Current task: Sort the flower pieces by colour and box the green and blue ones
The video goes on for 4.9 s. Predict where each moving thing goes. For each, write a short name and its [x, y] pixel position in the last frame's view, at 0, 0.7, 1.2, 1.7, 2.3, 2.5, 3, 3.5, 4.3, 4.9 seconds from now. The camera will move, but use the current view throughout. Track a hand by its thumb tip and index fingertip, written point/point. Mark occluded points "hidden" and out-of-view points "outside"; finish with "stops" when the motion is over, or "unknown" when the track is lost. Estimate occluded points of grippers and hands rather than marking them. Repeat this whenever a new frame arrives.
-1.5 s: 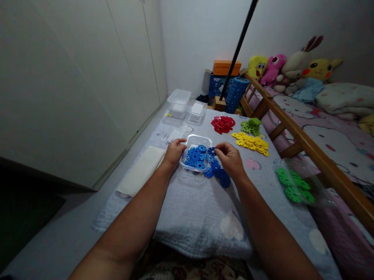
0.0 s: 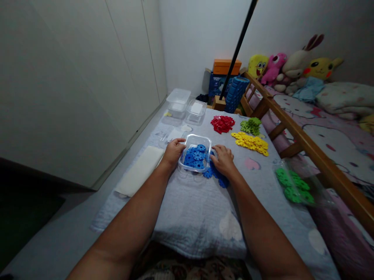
blue flower piece: hidden [218, 156] [208, 151] [201, 153] hidden hidden hidden hidden hidden hidden
blue flower piece: hidden hidden hidden hidden hidden hidden [222, 161] [210, 152] [203, 150] hidden
right hand: [211, 155]/[210, 148] [218, 157]/[219, 154] [212, 151]/[212, 151] [202, 154]/[200, 153] [212, 160]/[210, 154] [213, 161]/[214, 155] [222, 160]/[222, 159] [214, 151]/[215, 152] [207, 150]/[206, 150] [214, 160]/[214, 155]

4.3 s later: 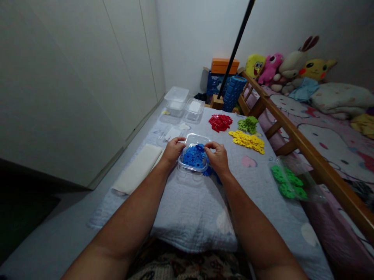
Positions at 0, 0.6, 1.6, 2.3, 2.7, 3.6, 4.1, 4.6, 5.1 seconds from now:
blue flower piece: [211, 160] [211, 160] [211, 146] [199, 151] hidden hidden hidden hidden hidden
blue flower piece: hidden hidden hidden hidden hidden [215, 160] [209, 145] [196, 147] hidden
right hand: [205, 148]/[203, 149] [212, 158]/[211, 154] [215, 146]/[217, 147] [201, 152]/[199, 151] [214, 155]/[212, 154] [214, 161]/[213, 164] [212, 145]/[211, 143] [199, 145]/[196, 144] [213, 160]/[211, 157]

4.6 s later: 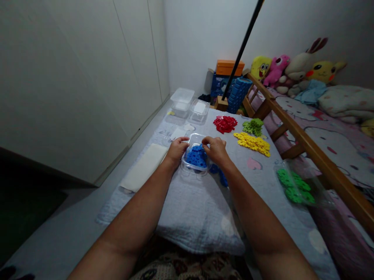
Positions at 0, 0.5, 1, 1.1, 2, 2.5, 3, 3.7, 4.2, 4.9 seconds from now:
blue flower piece: [213, 169] [213, 169] [216, 168] [217, 166] [205, 151] hidden hidden hidden hidden hidden
blue flower piece: hidden hidden hidden hidden hidden hidden [225, 170] [226, 160] [225, 161] [202, 154]
right hand: [204, 146]/[201, 145] [217, 162]/[216, 158] [216, 168]/[217, 167] [217, 165]/[218, 166] [206, 152]/[205, 153] [225, 166]/[223, 158] [224, 177]/[221, 165] [224, 165]/[224, 158] [225, 165]/[224, 160] [204, 153]/[201, 151]

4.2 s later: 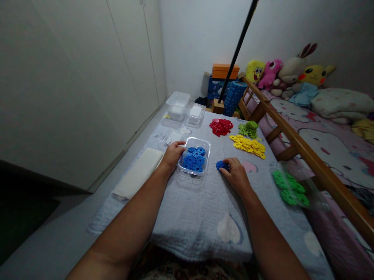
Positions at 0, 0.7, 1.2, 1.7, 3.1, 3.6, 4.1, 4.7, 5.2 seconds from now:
blue flower piece: [221, 164] [198, 158] [198, 158] hidden hidden hidden hidden hidden hidden
blue flower piece: hidden hidden hidden [223, 164] [193, 151] hidden hidden hidden hidden
blue flower piece: hidden hidden hidden hidden hidden [220, 164] [221, 162] [216, 152] [202, 156]
right hand: [221, 168]/[220, 163] [200, 157]/[197, 154] [202, 155]/[197, 152] [222, 167]/[222, 161] [197, 151]/[195, 150] [218, 155]/[215, 153] [220, 167]/[221, 161] [219, 152]/[219, 152] [206, 152]/[203, 151]

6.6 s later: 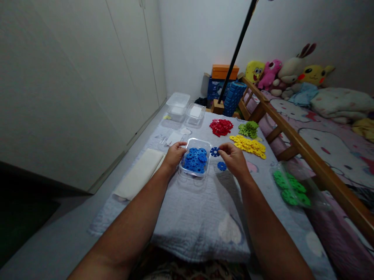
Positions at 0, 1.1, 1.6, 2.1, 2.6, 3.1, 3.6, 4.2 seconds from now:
clear square plastic container: [196, 159] [196, 159] [197, 159] [200, 161] [199, 161] [204, 163] [211, 160] [212, 161]
blue flower piece: [222, 166] [222, 166] [222, 166] [207, 157] [198, 162] hidden hidden hidden
left hand: [188, 150]/[187, 145] [188, 151]/[188, 145] [188, 151]/[188, 145] [193, 153]/[191, 147] [192, 153]/[192, 147] [195, 155]/[195, 149] [182, 153]/[182, 149] [178, 152]/[179, 151]
right hand: [218, 151]/[218, 151] [222, 158]/[221, 156] [222, 166]/[223, 164] [211, 156]/[209, 155] [201, 160]/[198, 158] [216, 160]/[219, 152] [224, 157]/[226, 151] [226, 156]/[227, 153]

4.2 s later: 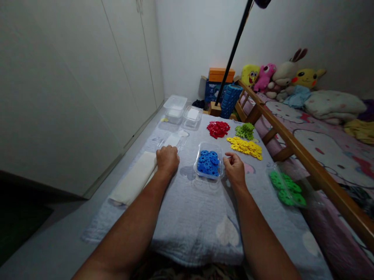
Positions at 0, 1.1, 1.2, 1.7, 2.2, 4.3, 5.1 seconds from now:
clear lid with white label: [171, 142] [204, 150] [206, 152] [208, 157] stops
left hand: [175, 155]/[176, 154] [205, 167]/[207, 166] [208, 170]/[209, 169] [192, 152]/[195, 150] [198, 157]/[196, 155] stops

